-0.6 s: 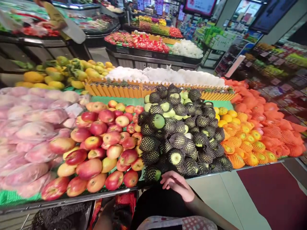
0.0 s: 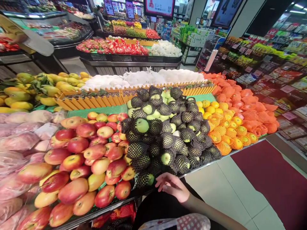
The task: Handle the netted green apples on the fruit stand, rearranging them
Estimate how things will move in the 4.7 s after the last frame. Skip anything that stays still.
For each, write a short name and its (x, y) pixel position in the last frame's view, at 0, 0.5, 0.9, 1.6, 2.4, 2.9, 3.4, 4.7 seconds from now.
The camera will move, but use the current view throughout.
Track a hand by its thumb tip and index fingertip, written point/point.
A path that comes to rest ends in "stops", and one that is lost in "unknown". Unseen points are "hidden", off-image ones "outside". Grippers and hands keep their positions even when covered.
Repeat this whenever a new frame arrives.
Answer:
black foam net sleeve: hidden (137, 214) (165, 189) (193, 172) (235, 155) (235, 151) (233, 149) (222, 148)
green apple: hidden hidden hidden (183, 126) (173, 128) (173, 127) (174, 126) (196, 128)
right hand: (162, 188)/(157, 182) (159, 205)/(153, 193) (167, 198)/(168, 180) (210, 173)/(205, 167) (236, 154)/(236, 154) (236, 149)/(236, 150) (234, 146)/(233, 148) (224, 150)/(221, 141)

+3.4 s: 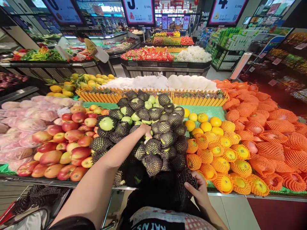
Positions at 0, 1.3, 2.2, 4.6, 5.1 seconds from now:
black foam net sleeve: (186, 185) (162, 177) (127, 187) (130, 165) (128, 166)
green apple: (150, 134) (143, 141) (127, 165) (126, 166) (124, 168)
left hand: (155, 134)/(152, 131) (135, 133)/(151, 135) (128, 162)/(138, 155) unknown
right hand: (185, 182)/(190, 185) (165, 180)/(164, 167) (132, 174)/(136, 168) (130, 169)/(134, 154) (130, 168)/(133, 157)

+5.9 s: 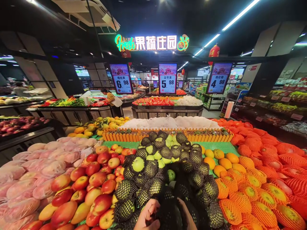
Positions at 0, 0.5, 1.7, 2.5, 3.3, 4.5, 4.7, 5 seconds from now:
black foam net sleeve: (169, 215) (173, 217) (144, 177) (209, 203) (212, 203) hidden hidden (187, 164)
green apple: (169, 215) (173, 217) (145, 173) (209, 202) (211, 203) hidden hidden (187, 164)
green apple: hidden hidden (170, 175) (170, 175) (170, 175) (170, 175) (169, 173) (168, 164)
left hand: (158, 218)/(159, 213) outside/(165, 216) (159, 181)/(140, 168) (166, 167)/(166, 166) (167, 164)/(169, 165) (167, 178)/(168, 173) (168, 174)/(167, 173) (167, 169)/(168, 163)

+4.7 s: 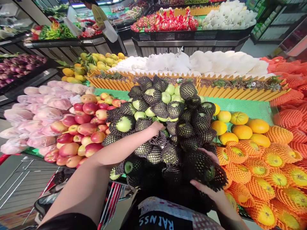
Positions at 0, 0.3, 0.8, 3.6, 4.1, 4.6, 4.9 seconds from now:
black foam net sleeve: hidden (182, 135) (161, 135) hidden hidden hidden hidden
green apple: hidden (181, 134) (161, 135) hidden hidden hidden hidden
green apple: (164, 132) (161, 125) (152, 123) (129, 178) (122, 171) (113, 167) (121, 168)
black foam net sleeve: hidden (149, 136) (140, 137) (135, 173) (128, 170) (118, 165) (125, 167)
left hand: (161, 133)/(161, 131) (158, 132)/(162, 124) (150, 132)/(152, 124) (116, 169)/(127, 172) (97, 196)/(117, 162) (76, 187)/(105, 157) (92, 192)/(111, 157)

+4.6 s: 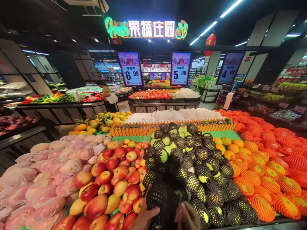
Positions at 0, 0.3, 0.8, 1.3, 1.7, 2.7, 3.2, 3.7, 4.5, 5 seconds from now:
green apple: (162, 202) (168, 202) (179, 171) (190, 161) (179, 170) (178, 156) stops
black foam net sleeve: (162, 204) (168, 204) (179, 171) (190, 161) (179, 170) (178, 156) stops
black foam net sleeve: hidden hidden hidden hidden hidden hidden outside (163, 205) (172, 204) (186, 212)
left hand: (158, 209)/(159, 186) (171, 213)/(164, 185) (193, 173)/(180, 164) (203, 162)/(195, 155) (194, 166)/(187, 158) unknown

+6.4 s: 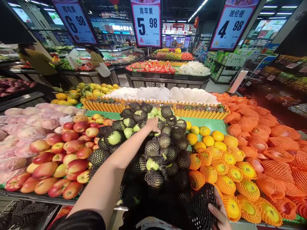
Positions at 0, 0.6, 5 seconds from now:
black foam net sleeve: (203, 206) (198, 188) (168, 210)
green apple: (159, 125) (161, 119) (168, 208)
left hand: (160, 134)/(159, 120) (165, 124)/(160, 116) (166, 190)/(169, 195)
right hand: (209, 201)/(210, 187) (209, 183)/(203, 174) outside/(169, 190)

